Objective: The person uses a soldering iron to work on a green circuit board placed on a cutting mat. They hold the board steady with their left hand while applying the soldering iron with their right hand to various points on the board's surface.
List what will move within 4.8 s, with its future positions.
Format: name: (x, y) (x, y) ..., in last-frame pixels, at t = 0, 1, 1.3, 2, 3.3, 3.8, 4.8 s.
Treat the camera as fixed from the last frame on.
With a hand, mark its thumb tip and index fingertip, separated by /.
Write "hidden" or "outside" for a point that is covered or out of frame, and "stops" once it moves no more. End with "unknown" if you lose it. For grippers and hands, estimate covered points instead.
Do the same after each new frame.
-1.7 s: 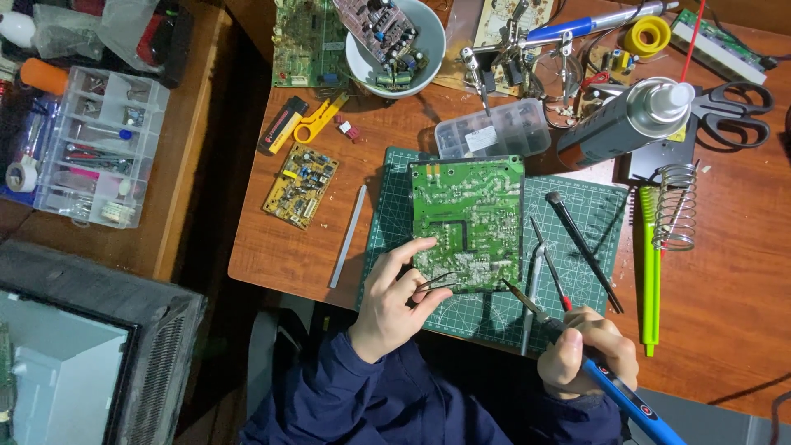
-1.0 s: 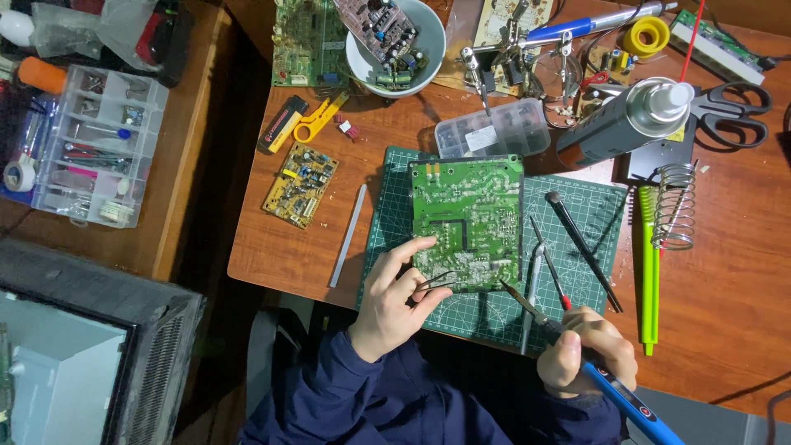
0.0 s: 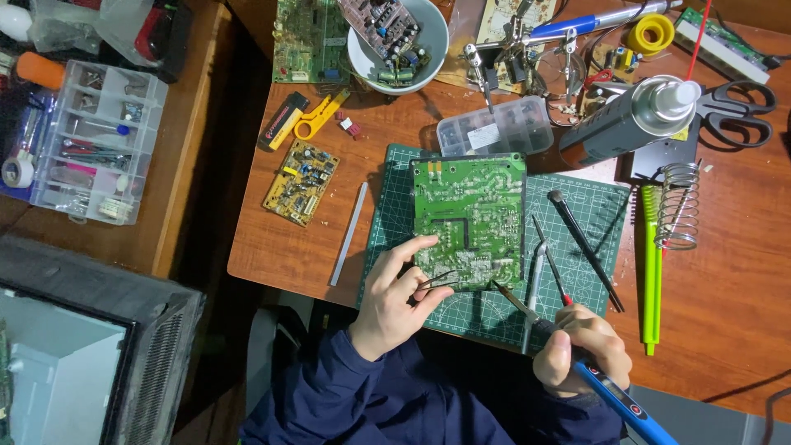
blue soldering iron: (583, 368) (589, 368) (590, 368) (590, 369) (585, 367) (584, 368) (651, 367)
black curved tweezers: (433, 282) (432, 282) (432, 282) (433, 282) (430, 280) (431, 280) (410, 271)
right hand: (564, 334)/(565, 337) (568, 328)/(567, 333) (568, 330)/(568, 337) (569, 329)/(569, 336) (565, 330)/(567, 334) (560, 332)/(564, 338) (636, 340)/(639, 330)

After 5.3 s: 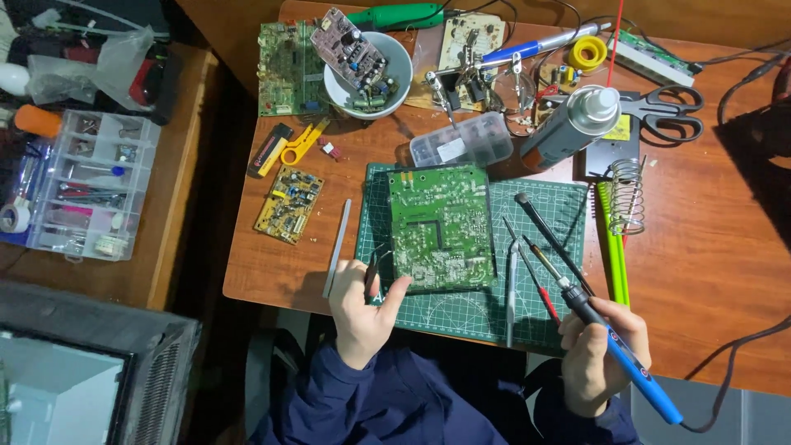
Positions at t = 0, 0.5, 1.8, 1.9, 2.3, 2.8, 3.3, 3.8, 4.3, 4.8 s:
blue soldering iron: (606, 334) (566, 346) (542, 356) stops
black curved tweezers: (373, 267) (384, 269) (401, 265) stops
left hand: (408, 278)/(372, 300) (430, 287)/(387, 273) (438, 285)/(397, 288) stops
right hand: (598, 328)/(595, 307) (536, 329)/(553, 316) (524, 335)/(532, 332) stops

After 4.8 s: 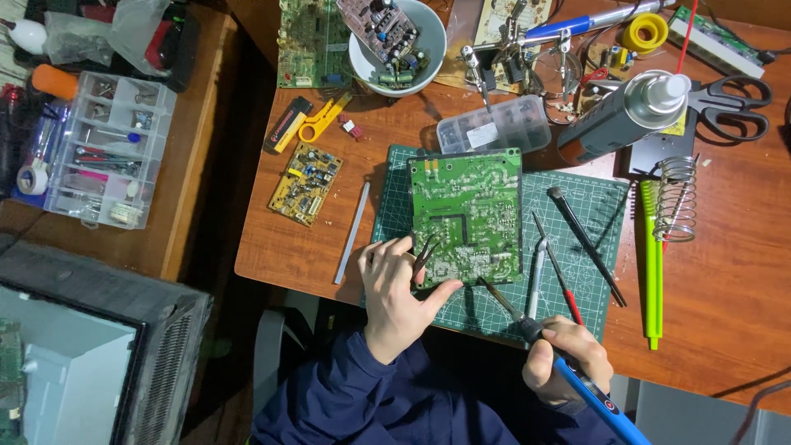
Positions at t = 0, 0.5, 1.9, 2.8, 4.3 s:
blue soldering iron: (564, 365) (564, 365) (565, 366) (562, 365) (581, 375)
right hand: (543, 344)/(551, 336) (543, 343)/(551, 335) (547, 345)/(553, 337) (542, 345)/(549, 336) (564, 350)/(567, 346)

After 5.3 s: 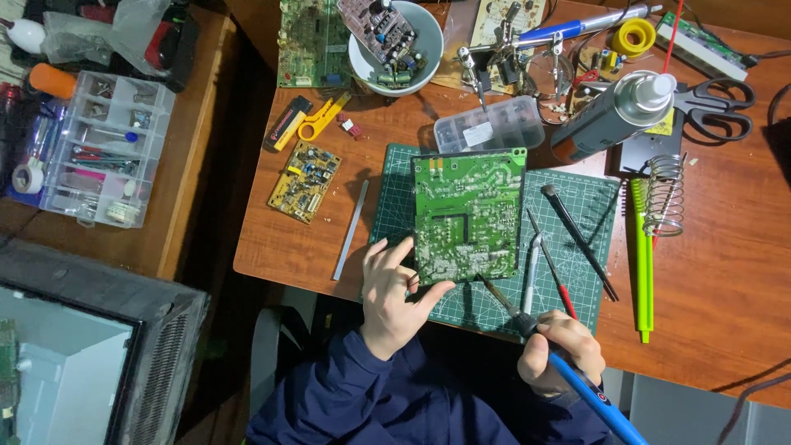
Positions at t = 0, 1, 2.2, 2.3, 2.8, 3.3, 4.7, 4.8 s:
black curved tweezers: (413, 278) (417, 277) (427, 267) stops

